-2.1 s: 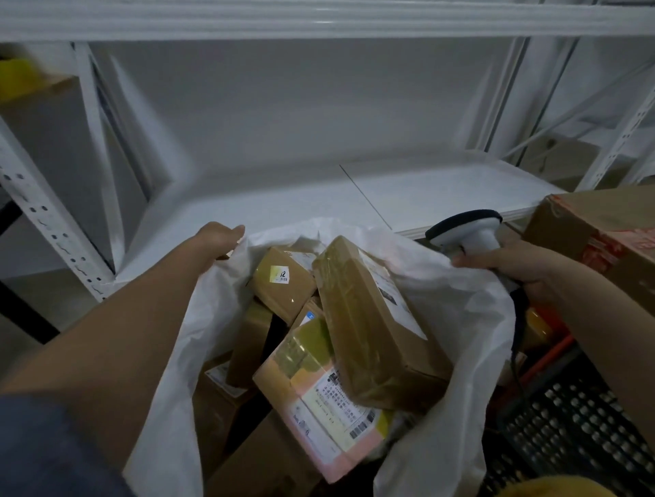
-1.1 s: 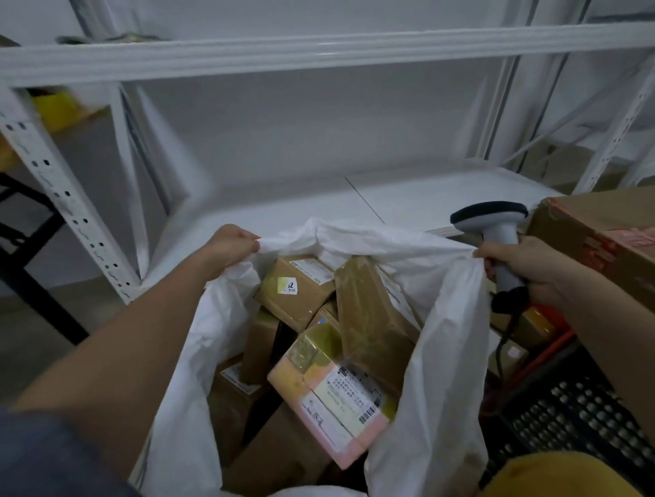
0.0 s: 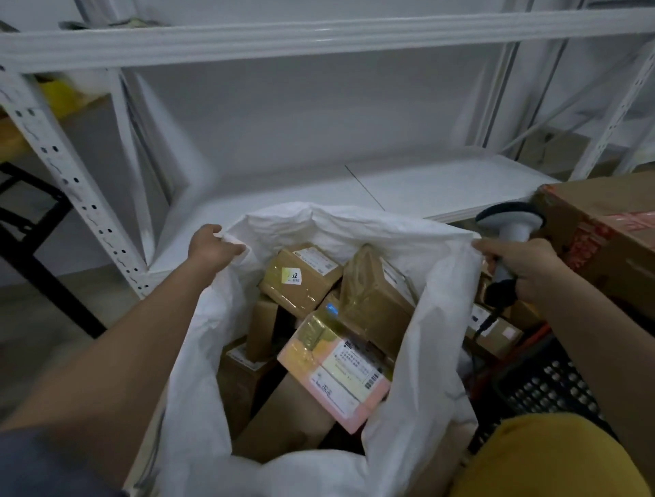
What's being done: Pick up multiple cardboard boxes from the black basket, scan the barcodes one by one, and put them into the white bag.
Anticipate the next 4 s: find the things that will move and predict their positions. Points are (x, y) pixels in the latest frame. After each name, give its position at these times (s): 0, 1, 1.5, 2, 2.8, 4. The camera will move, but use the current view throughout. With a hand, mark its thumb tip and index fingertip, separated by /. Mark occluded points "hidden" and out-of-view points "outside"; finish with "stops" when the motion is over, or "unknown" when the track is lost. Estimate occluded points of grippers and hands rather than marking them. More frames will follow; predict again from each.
large white woven bag: (322, 359) (332, 370) (340, 366) (337, 377) (333, 373) (347, 357)
grey barcode scanner: (511, 238) (507, 289) (547, 309) (557, 320) (584, 276) (514, 222)
left hand: (246, 246)/(220, 228) (196, 304)/(175, 302) (276, 358)/(264, 343) (277, 462)/(276, 456) (427, 454)/(407, 378) (227, 254)/(223, 257)
right hand: (473, 242)/(495, 252) (442, 298)/(477, 294) (481, 292)/(523, 311) (492, 302)/(530, 318) (520, 278)/(533, 285) (483, 251)/(519, 242)

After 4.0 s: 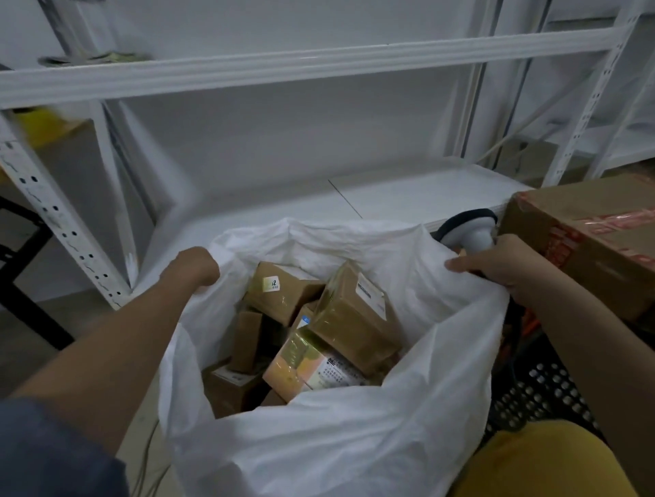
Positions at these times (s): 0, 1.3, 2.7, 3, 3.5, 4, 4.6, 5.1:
large white woven bag: (333, 369) (312, 360) (292, 320) stops
grey barcode scanner: (473, 234) (517, 224) (603, 317) (586, 320) (594, 306) (603, 307) (594, 310) (638, 293)
flat cardboard box with pink sticker: (473, 343) (473, 343) (448, 333) (449, 332) (437, 313) (454, 308) (441, 320) (497, 296)
left hand: (206, 274)/(203, 277) (167, 246)/(159, 246) (461, 331)/(440, 331) (472, 341)/(468, 342) (454, 323)/(444, 329) (477, 293)/(456, 324) (490, 315)/(466, 321) (512, 314)/(509, 310)
right hand: (445, 262)/(480, 252) (469, 234)/(492, 238) (587, 312)/(587, 312) (572, 317)/(570, 317) (578, 300)/(577, 304) (588, 298)/(582, 306) (579, 295)/(579, 307) (639, 277)/(617, 291)

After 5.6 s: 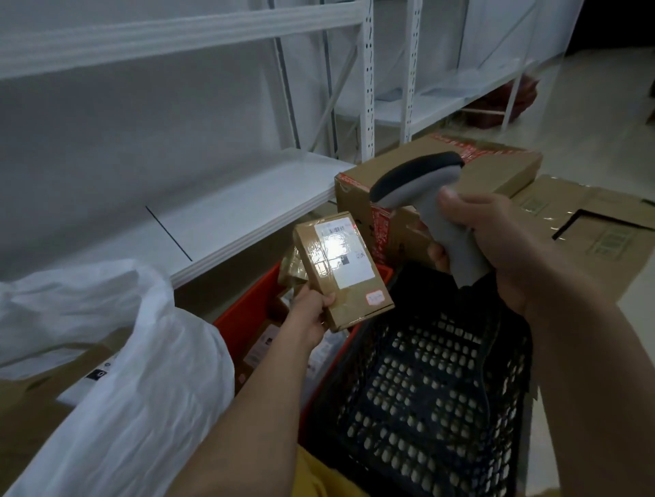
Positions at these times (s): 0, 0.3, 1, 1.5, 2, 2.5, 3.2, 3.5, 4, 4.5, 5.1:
grey barcode scanner: (438, 210) (439, 207) (439, 206) (379, 179) (387, 224) (384, 247) (388, 246) (389, 250) (386, 247) (389, 251) (395, 252)
flat cardboard box with pink sticker: (343, 270) (343, 271) (343, 254) (85, 218) (75, 340) stops
chunky tape-wrapped cardboard box: (293, 266) (293, 266) (293, 266) (293, 266) (293, 266) (293, 266) (317, 264) (317, 270) (321, 268) (319, 265) (332, 265)
left hand: (336, 302)/(332, 279) (336, 302)/(334, 279) (334, 269)/(313, 260) outside outside (313, 273)/(310, 277) (304, 269)/(306, 282) (307, 271)/(276, 269) (327, 283)/(298, 269) (302, 264)/(299, 272) (318, 263)/(314, 271)
right hand: (434, 188)/(419, 217) (436, 184)/(426, 218) (431, 176)/(419, 211) (370, 137)/(353, 165) (382, 197)/(371, 215) (384, 233)/(374, 245) (387, 233)/(382, 246) (387, 237)/(385, 250) (384, 234)/(382, 245) (387, 240)/(384, 252) (391, 239)/(391, 248)

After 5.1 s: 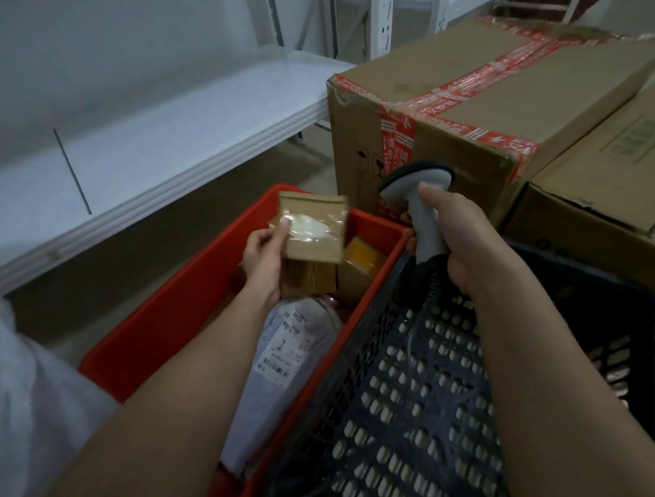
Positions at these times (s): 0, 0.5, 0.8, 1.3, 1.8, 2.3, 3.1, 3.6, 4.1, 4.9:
grey barcode scanner: (423, 208) (425, 220) (412, 211) (486, 146) (461, 238) (487, 214) hidden hidden hidden hidden
chunky tape-wrapped cardboard box: (311, 227) (342, 227) (351, 213) (366, 156) (305, 233) (324, 209) (273, 231) (272, 234) (272, 231) outside
left hand: (291, 222)/(285, 234) (349, 225)/(329, 239) (356, 238)/(324, 214) (360, 173)/(332, 167) (302, 288)/(328, 263) (256, 276)/(292, 243) (259, 291)/(230, 265) (253, 293)/(233, 267) (247, 304)/(221, 272) unknown
right hand: (419, 184)/(415, 202) (408, 206)/(413, 216) (387, 200)/(410, 202) (471, 117)/(492, 120) (309, 334)/(422, 225) (378, 234)/(464, 202) unknown

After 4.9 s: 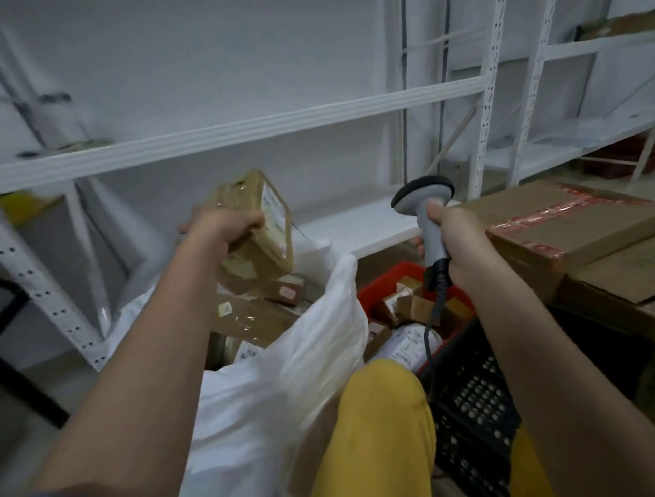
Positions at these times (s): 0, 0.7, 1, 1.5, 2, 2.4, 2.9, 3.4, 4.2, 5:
grey barcode scanner: (429, 217) (420, 238) (472, 267) (465, 284) (474, 287) (466, 288) (493, 262) (525, 267) (500, 264) (499, 223)
chunky tape-wrapped cardboard box: (253, 232) (192, 362) stops
small oblong cardboard box with red-marked label: (418, 310) (418, 310) (418, 309) (418, 306) (416, 312) (418, 312) (438, 270) (468, 276) (442, 245) (426, 268)
left hand: (274, 219)/(237, 229) (313, 222)/(274, 205) (436, 248)/(417, 227) (427, 300)/(398, 298) (422, 315)/(410, 309) (428, 310)/(407, 304) (458, 282)/(424, 263) (455, 291)/(448, 249) (462, 256)/(445, 258) (434, 271)/(424, 278)
right hand: (426, 203)/(422, 218) (415, 224)/(416, 238) (471, 259)/(461, 269) (462, 275)/(458, 289) (473, 277)/(467, 288) (466, 279)/(460, 290) (477, 256)/(485, 264) (504, 253)/(520, 267) (479, 251)/(498, 267) (496, 210)/(490, 226)

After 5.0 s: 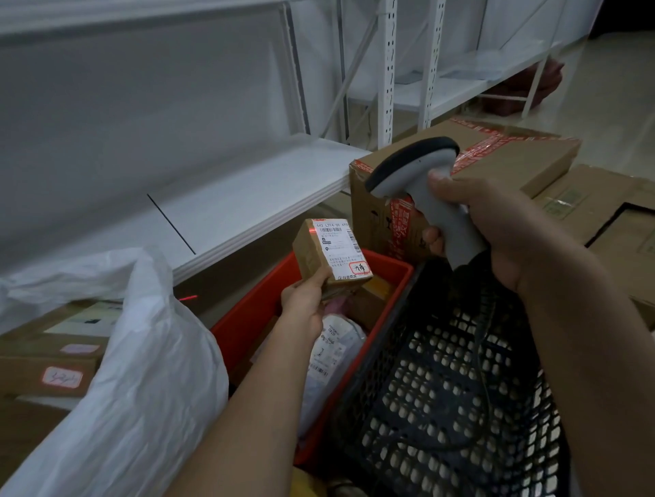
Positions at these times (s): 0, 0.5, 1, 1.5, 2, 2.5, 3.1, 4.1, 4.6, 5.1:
grey barcode scanner: (430, 195) (433, 190) (439, 221) (263, 234) (191, 274) (379, 276) (406, 275) (390, 280) (392, 261) (451, 273)
small oblong cardboard box with red-marked label: (332, 256) (330, 257) (320, 235) (17, 250) outside outside hidden hidden hidden hidden
pale grey plastic mailer: (330, 364) (330, 364) (330, 364) (330, 364) (330, 364) (330, 364) (330, 364) (318, 375) (336, 318) (370, 277)
left hand: (339, 270)/(328, 277) (337, 271)/(327, 278) (317, 261)/(300, 266) outside outside (288, 278)/(274, 268) (320, 346)/(309, 331) (301, 364)/(296, 363) (296, 299)/(301, 295) (311, 273)/(316, 273)
right hand: (422, 171)/(414, 200) (423, 165)/(413, 194) (431, 193)/(412, 217) (228, 203)/(244, 242) (148, 254)/(184, 274) (370, 259)/(372, 269) (402, 264)/(397, 281) (383, 268)/(379, 286) (382, 251)/(381, 267) (413, 264)/(451, 259)

